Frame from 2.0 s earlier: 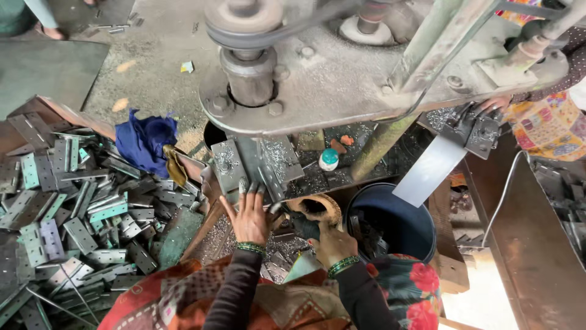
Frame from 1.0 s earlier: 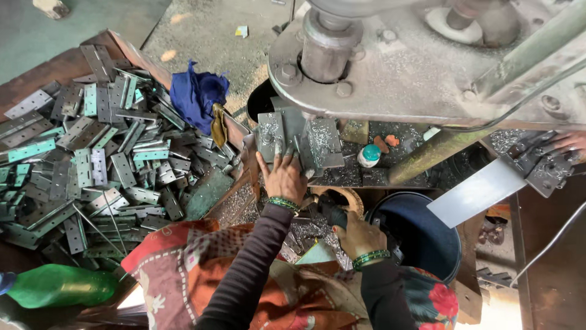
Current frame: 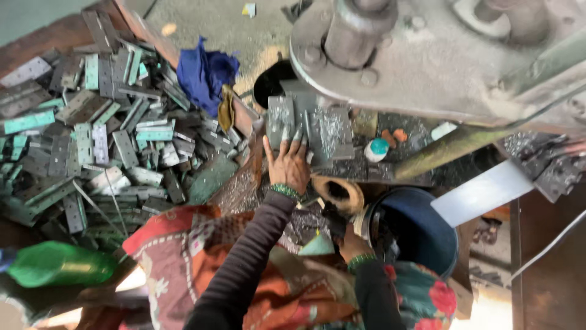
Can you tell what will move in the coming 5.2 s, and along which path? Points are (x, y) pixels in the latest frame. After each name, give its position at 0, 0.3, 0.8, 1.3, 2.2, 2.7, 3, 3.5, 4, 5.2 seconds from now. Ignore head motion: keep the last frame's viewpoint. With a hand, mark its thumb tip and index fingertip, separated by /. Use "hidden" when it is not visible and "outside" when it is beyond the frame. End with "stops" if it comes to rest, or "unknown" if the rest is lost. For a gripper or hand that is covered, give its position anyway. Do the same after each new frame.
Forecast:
drill press feed lever with black grip: (336, 225) (345, 218) (345, 211) (347, 209) (342, 212) (343, 215) (347, 218) (346, 212) (343, 213) (340, 211)
steel hinge: (306, 131) (311, 122) (311, 119) (310, 115) (302, 107) (311, 102) stops
steel hinge: hidden hidden hidden hidden hidden hidden hidden (210, 124) (313, 152) (316, 135)
left hand: (304, 163)/(303, 146) (306, 148)/(305, 123) (305, 146)/(306, 131) (305, 141)/(304, 125) (299, 129)/(301, 112) (191, 118)/(158, 115) (175, 123)/(165, 116) (218, 127)/(204, 119) (295, 149)/(313, 138) (320, 165)/(328, 134)
right hand: (337, 236)/(350, 217) (345, 234)/(358, 221) (349, 228)/(361, 216) (350, 224)/(362, 214) (341, 225)/(355, 215) (341, 225)/(353, 215) (344, 227)/(360, 215) (343, 223)/(359, 211) stops

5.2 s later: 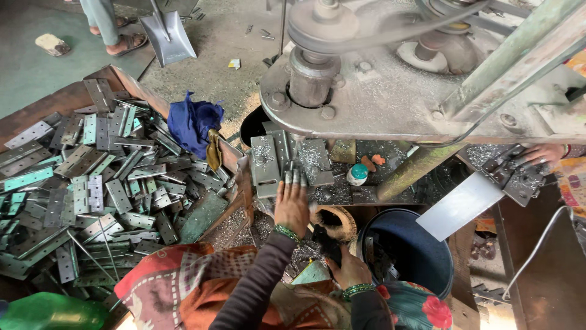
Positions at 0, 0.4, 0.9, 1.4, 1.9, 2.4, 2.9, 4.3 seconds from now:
steel hinge: (295, 176) (294, 176) (293, 169) (290, 164) (290, 157) (289, 154) (287, 148) (299, 179)
left hand: (301, 204)/(305, 174) (288, 200)/(287, 182) (292, 195)/(291, 180) (291, 192)/(289, 178) (289, 180)/(287, 167) (287, 173)/(286, 158) (285, 168)/(286, 155) (300, 200)/(302, 186)
right hand: (328, 261)/(343, 248) (331, 255)/(343, 235) (333, 258)/(345, 248) (331, 261)/(343, 250) (330, 258)/(339, 245) (331, 262)/(343, 249) (335, 260)/(345, 245) (329, 256)/(343, 241)

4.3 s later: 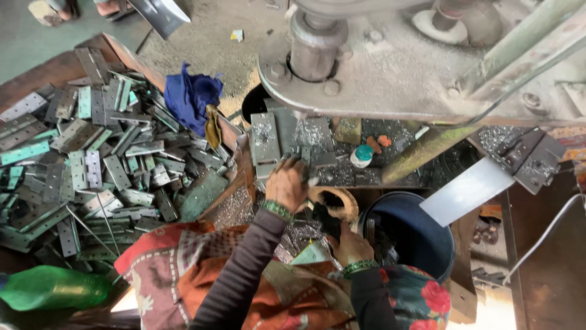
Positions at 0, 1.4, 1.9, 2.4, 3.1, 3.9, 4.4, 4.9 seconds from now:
steel hinge: (300, 159) (294, 153) (294, 152) (291, 151) (292, 139) (289, 126) stops
left hand: (300, 181)/(302, 167) (293, 177)/(289, 160) (291, 177)/(290, 161) (289, 176)/(289, 160) (289, 170)/(288, 155) (286, 157)/(285, 146) stops
right hand: (329, 238)/(344, 224) (335, 237)/(347, 220) (331, 244)/(344, 223) (328, 244)/(342, 227) (334, 244)/(349, 224) (334, 240)/(348, 226) (339, 231)/(352, 217) (336, 236)/(350, 213)

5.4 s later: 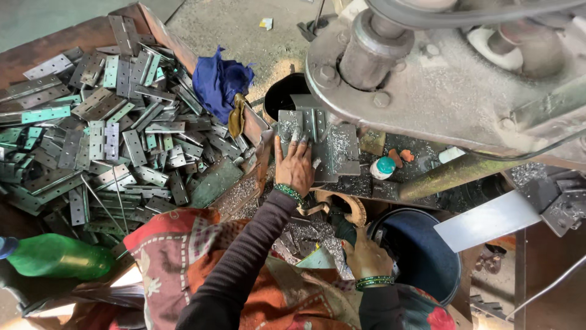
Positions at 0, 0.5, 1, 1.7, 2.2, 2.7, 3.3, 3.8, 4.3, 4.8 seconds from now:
drill press feed lever with black grip: (345, 230) (343, 237) (342, 234) (346, 233) (343, 232) (337, 232) (338, 239) stops
steel hinge: hidden hidden hidden hidden hidden hidden (305, 170) (313, 158) (314, 156) (315, 163)
left hand: (310, 166)/(307, 145) (309, 157)/(308, 150) (277, 155)/(280, 141) (189, 145)/(189, 143) (182, 159)/(183, 153) (166, 168)/(163, 165) (292, 174)/(304, 163) (313, 184)/(324, 165) (306, 168)/(314, 164) (305, 186)/(323, 172)
right hand: (346, 245)/(360, 231) (343, 248)/(356, 235) (341, 248)/(355, 234) (345, 248)/(358, 239) (342, 247)/(357, 237) (335, 246)/(350, 236) stops

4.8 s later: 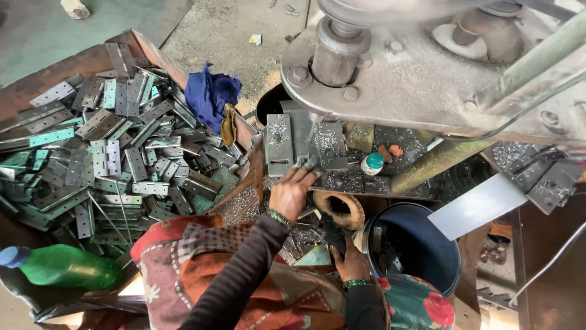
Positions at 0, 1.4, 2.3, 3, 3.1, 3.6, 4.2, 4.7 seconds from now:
drill press feed lever with black grip: (334, 237) (336, 243) (341, 236) (338, 231) (338, 232) (335, 237) (339, 224) (342, 227)
steel hinge: (307, 165) (305, 145) (302, 135) (313, 164) (314, 174) (307, 155) (308, 161) (304, 161)
left hand: (299, 188)/(315, 172) (304, 168)/(301, 149) (300, 157)/(299, 138) (306, 193)/(302, 169) (300, 198)/(303, 179) (314, 171)/(305, 146) (302, 179)/(301, 159) (308, 181)/(302, 156)
right hand: (333, 246)/(346, 236) (338, 262)/(348, 235) (343, 251)/(355, 238) (338, 245)/(351, 230) (336, 245)/(350, 235) (332, 247)/(347, 237) (341, 238)/(356, 230) (342, 241)/(355, 226)

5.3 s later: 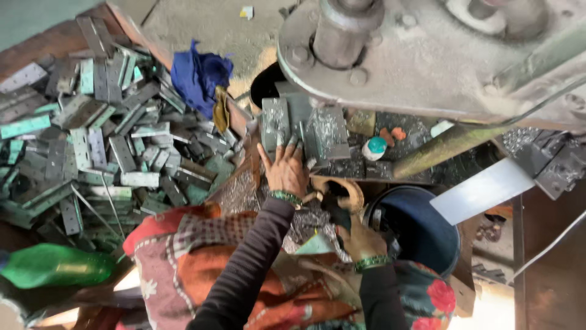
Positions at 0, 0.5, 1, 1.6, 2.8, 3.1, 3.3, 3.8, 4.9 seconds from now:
steel hinge: (303, 142) (302, 138) (301, 130) (300, 122) stops
left hand: (307, 163)/(298, 144) (299, 165)/(299, 145) (299, 160)/(297, 140) (296, 154)/(298, 134) (297, 150)/(295, 140) (296, 147)/(294, 133) stops
right hand: (340, 232)/(351, 212) (335, 239)/(350, 221) (328, 233)/(344, 216) (336, 235)/(351, 219) stops

